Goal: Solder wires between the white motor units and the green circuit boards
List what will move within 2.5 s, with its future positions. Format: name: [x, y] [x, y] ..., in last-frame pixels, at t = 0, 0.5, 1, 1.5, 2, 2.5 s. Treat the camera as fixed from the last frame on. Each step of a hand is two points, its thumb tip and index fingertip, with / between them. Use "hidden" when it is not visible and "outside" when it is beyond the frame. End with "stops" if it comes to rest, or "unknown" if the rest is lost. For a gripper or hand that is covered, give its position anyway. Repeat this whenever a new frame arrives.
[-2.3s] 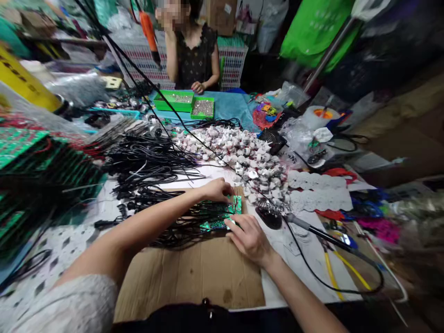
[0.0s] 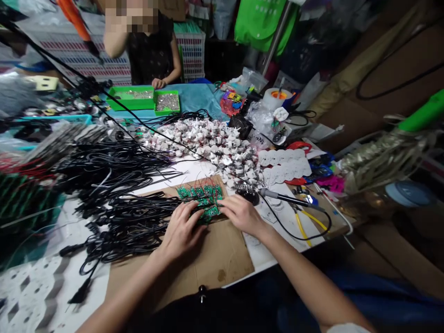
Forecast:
left hand: [202, 224]/[205, 212] [196, 251]/[198, 252] [197, 249]/[197, 250] [207, 245]/[205, 247] [248, 234]/[249, 219] [250, 240]/[251, 223]
right hand: [223, 208]/[218, 205] [246, 237]/[244, 207] [242, 236]/[245, 210] [255, 224]/[257, 212] [263, 223]/[261, 211] [262, 217]/[264, 204]

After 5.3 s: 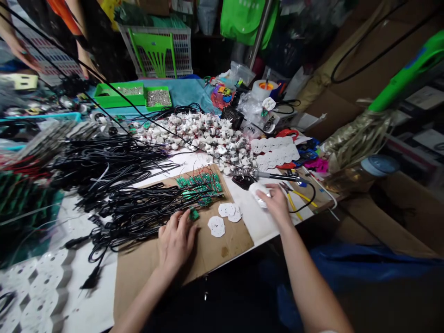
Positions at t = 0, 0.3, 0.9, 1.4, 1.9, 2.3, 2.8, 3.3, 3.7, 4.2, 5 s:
soldering iron: [276, 176] [276, 176] [279, 175] [288, 205] [273, 200] [272, 203] [269, 203] [264, 246] [254, 248] [251, 252] [255, 247]
small green circuit board with red wires: [195, 214] [196, 240] [200, 241] hidden hidden hidden hidden hidden hidden hidden hidden
stack of white LED plates: [259, 193] [240, 198] [244, 201] stops
left hand: [193, 224]/[188, 211] [190, 222]/[186, 221] [199, 226]/[200, 230] [204, 227]/[207, 224] [206, 228]/[205, 230] stops
right hand: [257, 188]/[263, 185] [243, 195]/[246, 194] [263, 173]/[262, 169] [274, 194]/[270, 191] [260, 189]/[257, 186] [257, 190]/[254, 187] [255, 194]/[252, 189] [251, 234]/[246, 229] [238, 239]/[233, 236] [235, 242]/[229, 239] [241, 238]/[236, 234]

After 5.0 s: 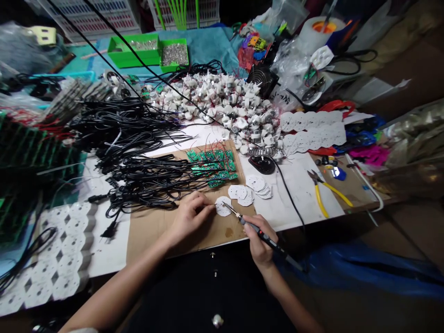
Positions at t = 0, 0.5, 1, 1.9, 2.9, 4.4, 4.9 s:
left hand: [212, 205]/[210, 210] [216, 202]/[215, 207] [215, 199]/[214, 204] [214, 200]/[214, 204] [215, 196]/[210, 202] [195, 199]/[195, 198] [211, 201]/[208, 201]
right hand: [248, 224]/[243, 219] [248, 223]/[243, 218] [248, 220]/[243, 215] [241, 221]/[237, 216] [253, 223]/[248, 216] stops

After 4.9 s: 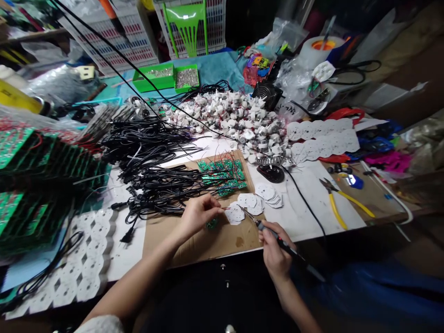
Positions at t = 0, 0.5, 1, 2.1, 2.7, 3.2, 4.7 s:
soldering iron: [281, 242] [274, 242] [273, 245] [267, 246] [272, 241] stops
right hand: [266, 230]/[261, 223] [260, 230]/[256, 223] [256, 231]/[251, 225] [253, 232]/[248, 226] [258, 231]/[253, 224] stops

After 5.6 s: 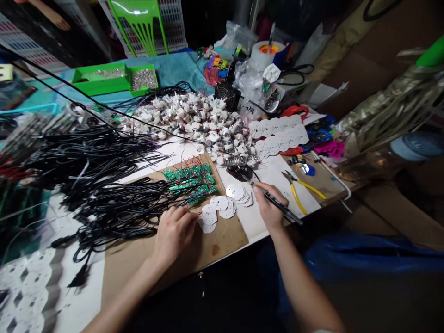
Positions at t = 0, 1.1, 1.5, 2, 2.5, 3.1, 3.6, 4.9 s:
soldering iron: [274, 201] [275, 215] [241, 248] [239, 248] [241, 245] [240, 246] [239, 246] [249, 241]
left hand: [193, 217]/[196, 220] [197, 216]/[199, 219] [198, 216]/[200, 219] [199, 216]/[200, 219] [199, 217]/[199, 220] [198, 218]/[204, 218] [198, 220]/[205, 218] [196, 229]/[200, 226]
right hand: [258, 186]/[256, 181] [259, 203]/[257, 196] [229, 237]/[224, 232] [226, 237]/[221, 231] [229, 236]/[223, 230] [227, 235]/[221, 229] [226, 236]/[220, 230] [237, 232]/[232, 225]

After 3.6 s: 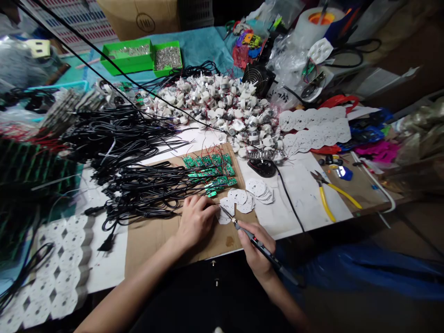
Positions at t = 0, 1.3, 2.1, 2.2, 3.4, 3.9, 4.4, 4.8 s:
soldering iron: [257, 242] [266, 239] [244, 249] [240, 242] [297, 205] [292, 198] [291, 200] [265, 245]
white LED plate: [225, 211] [224, 212] [222, 252] stops
white LED plate: [237, 196] [237, 196] [223, 217] [222, 216] [228, 207] stops
left hand: [213, 209]/[220, 208] [211, 217]/[215, 216] [207, 237]/[210, 232] [206, 229]/[209, 227] [218, 214]/[220, 213] [215, 208]/[216, 210] stops
right hand: [243, 230]/[237, 224] [254, 227]/[249, 219] [234, 234]/[226, 226] [233, 231]/[222, 225] [284, 193]/[282, 182] [278, 182]/[274, 175] [279, 185]/[274, 177] [254, 230]/[246, 219]

